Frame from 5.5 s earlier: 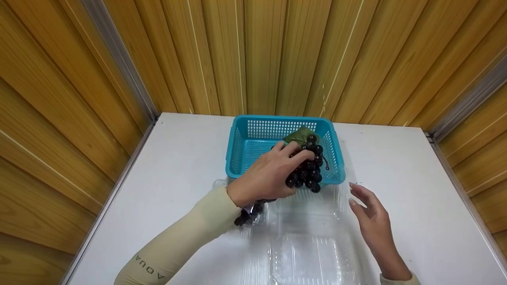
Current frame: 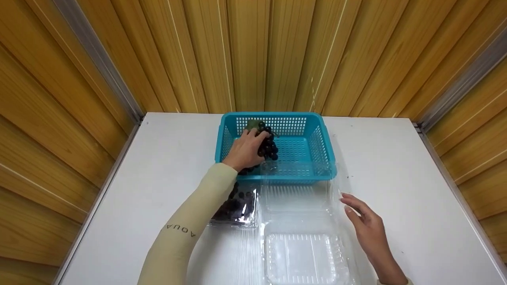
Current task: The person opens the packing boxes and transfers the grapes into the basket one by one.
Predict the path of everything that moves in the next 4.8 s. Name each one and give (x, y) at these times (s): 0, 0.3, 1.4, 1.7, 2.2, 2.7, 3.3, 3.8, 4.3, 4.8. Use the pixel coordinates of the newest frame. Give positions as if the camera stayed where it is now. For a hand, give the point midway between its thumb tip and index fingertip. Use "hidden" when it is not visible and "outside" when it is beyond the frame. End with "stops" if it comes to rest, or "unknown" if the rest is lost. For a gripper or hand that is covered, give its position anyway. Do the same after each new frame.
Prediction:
left hand: (272, 149) (270, 151) (267, 154) (262, 155) (257, 160) (250, 167) (248, 174) (246, 180) (242, 190) (241, 204)
right hand: (347, 204) (346, 204) (339, 203) (336, 203) (331, 204) (326, 204) (323, 204) (321, 203) (320, 205) (315, 207)

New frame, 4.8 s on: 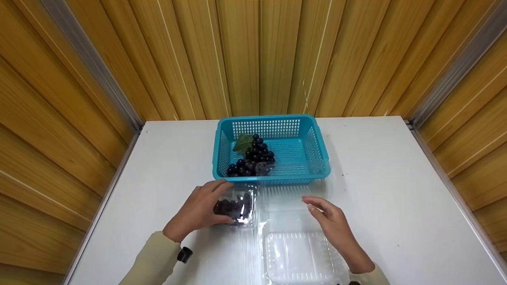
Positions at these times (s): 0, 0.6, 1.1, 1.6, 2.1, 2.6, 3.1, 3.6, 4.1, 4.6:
left hand: (238, 204) (235, 209) (236, 210) (239, 209) (239, 210) (239, 212) (240, 212) (240, 214) (235, 215) (234, 215)
right hand: (310, 205) (298, 207) (292, 208) (288, 209) (282, 211) (276, 213) (267, 219) (258, 224) (251, 225) (246, 216)

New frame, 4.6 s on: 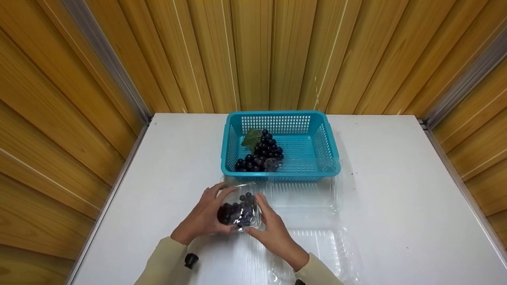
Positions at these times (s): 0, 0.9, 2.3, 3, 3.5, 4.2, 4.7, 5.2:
dark red grape bunch: (234, 212) (235, 213) (235, 212) (233, 212) (234, 212) (234, 217) (233, 221) (232, 224)

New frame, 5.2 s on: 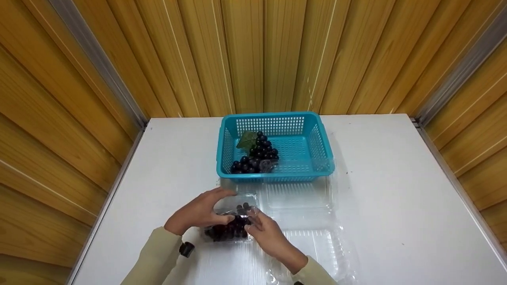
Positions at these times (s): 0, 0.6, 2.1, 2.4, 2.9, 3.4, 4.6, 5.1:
dark red grape bunch: (228, 226) (228, 225) (228, 225) (228, 227) (228, 232) (229, 236) (230, 241) (230, 241)
small clear plastic clamshell box: (230, 218) (231, 217) (231, 207) (231, 208) (231, 210) (231, 211) stops
left hand: (240, 208) (240, 203) (243, 171) (243, 170) (243, 170) (243, 170) (247, 176) (247, 189)

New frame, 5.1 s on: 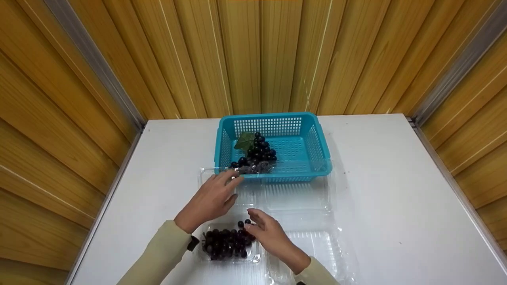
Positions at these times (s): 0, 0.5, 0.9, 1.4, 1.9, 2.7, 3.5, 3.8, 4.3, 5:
dark red grape bunch: (227, 242) (227, 242) (227, 242) (227, 242) (231, 241) (231, 239) (228, 226) (228, 219) (232, 206) (239, 188)
left hand: (245, 189) (244, 225) (245, 237) (247, 247) (246, 245) (247, 241) (240, 226) (238, 218) (242, 206) (249, 185)
right hand: (250, 218) (252, 218) (251, 216) (252, 215) (251, 216) (251, 217) (253, 215) (255, 214) (258, 211) (266, 207)

